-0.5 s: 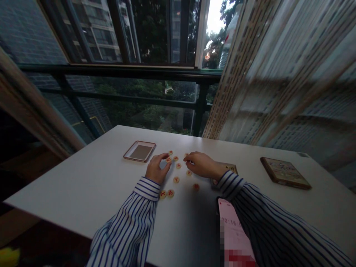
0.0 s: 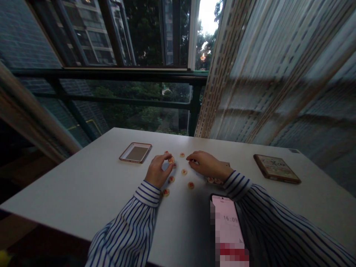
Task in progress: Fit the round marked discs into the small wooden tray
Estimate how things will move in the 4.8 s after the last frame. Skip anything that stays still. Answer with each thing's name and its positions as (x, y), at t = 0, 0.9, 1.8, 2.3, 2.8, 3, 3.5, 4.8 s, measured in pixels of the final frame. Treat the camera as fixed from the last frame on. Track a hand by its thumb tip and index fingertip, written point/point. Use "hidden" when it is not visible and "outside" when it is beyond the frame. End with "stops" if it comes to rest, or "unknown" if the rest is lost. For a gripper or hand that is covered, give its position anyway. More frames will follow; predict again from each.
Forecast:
round wooden disc with red character: (171, 160) (200, 163) (208, 165) (210, 165) (210, 164) (209, 165) (210, 165) (210, 170)
left hand: (172, 163)/(172, 156) (199, 166)/(201, 158) (207, 168)/(209, 160) (209, 170)/(204, 162) (210, 168)/(205, 164) (208, 167)/(205, 164) (208, 166)/(207, 163) (203, 166)/(202, 165)
right hand: (190, 163)/(186, 160) (209, 164)/(203, 163) (212, 165)/(209, 165) (212, 163)/(211, 163) (212, 165)/(207, 161) (212, 166)/(207, 163) (212, 168)/(208, 164) (213, 172)/(210, 169)

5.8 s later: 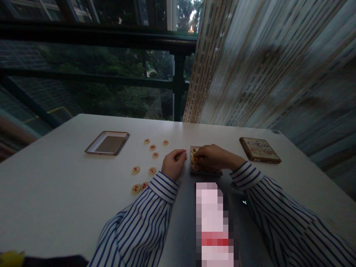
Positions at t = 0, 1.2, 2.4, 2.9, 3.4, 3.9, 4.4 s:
round wooden disc with red character: (195, 159) (194, 161) (196, 167) (196, 167) (196, 167) (196, 167) hidden
left hand: (187, 153)/(187, 151) (186, 154)/(186, 153) (195, 165)/(197, 158) (195, 165)/(198, 158) (187, 158)/(186, 152) (168, 149)/(168, 144) (167, 160)/(169, 151)
right hand: (199, 160)/(198, 161) (199, 159)/(198, 160) (221, 165)/(214, 159) (220, 165)/(214, 159) (223, 163)/(218, 157) (219, 155)/(215, 150) (191, 163)/(185, 159)

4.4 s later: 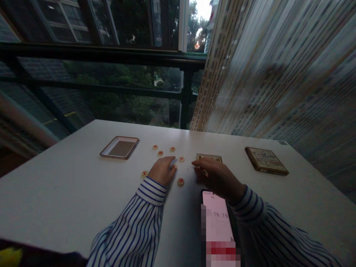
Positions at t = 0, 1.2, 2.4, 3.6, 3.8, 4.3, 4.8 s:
round wooden disc with red character: hidden (176, 162) (200, 158) (208, 161) stops
left hand: (174, 166)/(176, 158) (175, 164)/(176, 155) (200, 162)/(199, 151) (209, 169)/(204, 160) (209, 166)/(204, 160) (205, 163)/(203, 160) (204, 163)/(203, 159)
right hand: (198, 170)/(192, 166) (198, 173)/(192, 170) (215, 158)/(211, 160) (212, 160)/(209, 160) stops

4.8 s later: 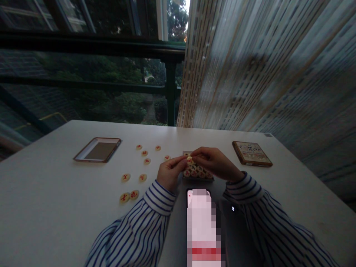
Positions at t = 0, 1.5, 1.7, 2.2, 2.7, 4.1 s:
round wooden disc with red character: (189, 159) (188, 161) (188, 161) (188, 160) (188, 160) (196, 162)
right hand: (193, 159)/(191, 158) (189, 161)/(190, 161) (191, 159)/(190, 160) (190, 163)/(184, 158) (189, 164)/(185, 158) (196, 165)/(195, 161)

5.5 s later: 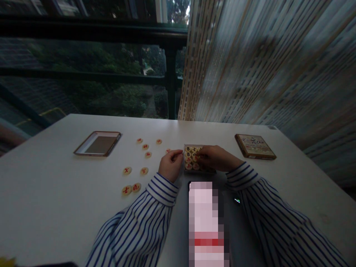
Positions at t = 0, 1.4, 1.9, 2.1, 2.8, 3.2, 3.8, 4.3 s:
left hand: (183, 155)/(183, 152) (183, 156)/(183, 152) (183, 155)/(183, 153) (183, 156)/(183, 153) (184, 157)/(186, 154) (184, 158)/(186, 154) (182, 155)/(183, 152) (167, 142)/(167, 140)
right hand: (197, 159)/(198, 160) (197, 159)/(199, 162) (199, 158)/(200, 160) (202, 152)/(202, 153) (211, 150)/(209, 148) (212, 152)/(209, 149) (212, 149)/(210, 144) (205, 147)/(204, 145)

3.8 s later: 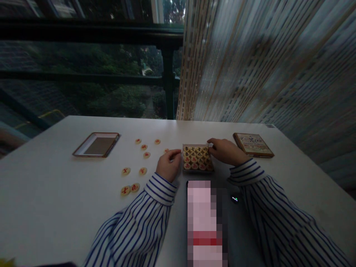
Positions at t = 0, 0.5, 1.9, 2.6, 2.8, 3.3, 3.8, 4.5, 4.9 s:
round wooden disc with red character: (143, 171) (143, 171) (143, 171) (144, 171) (144, 171) (144, 166) (143, 164) (156, 160) (171, 153)
left hand: (181, 154)/(181, 151) (165, 142)/(165, 140) (142, 167)/(143, 159) (144, 172)/(146, 165) (145, 172)/(146, 166) (144, 167)/(144, 158) (144, 167)/(142, 156) (157, 163)/(157, 153) (173, 157)/(173, 145)
right hand: (211, 148)/(208, 143) (203, 146)/(202, 144) (167, 160)/(163, 158) (158, 171)/(154, 167) (158, 171)/(154, 167) (159, 170)/(155, 166) (159, 166)/(156, 164) (178, 152)/(173, 150) (188, 148)/(184, 148)

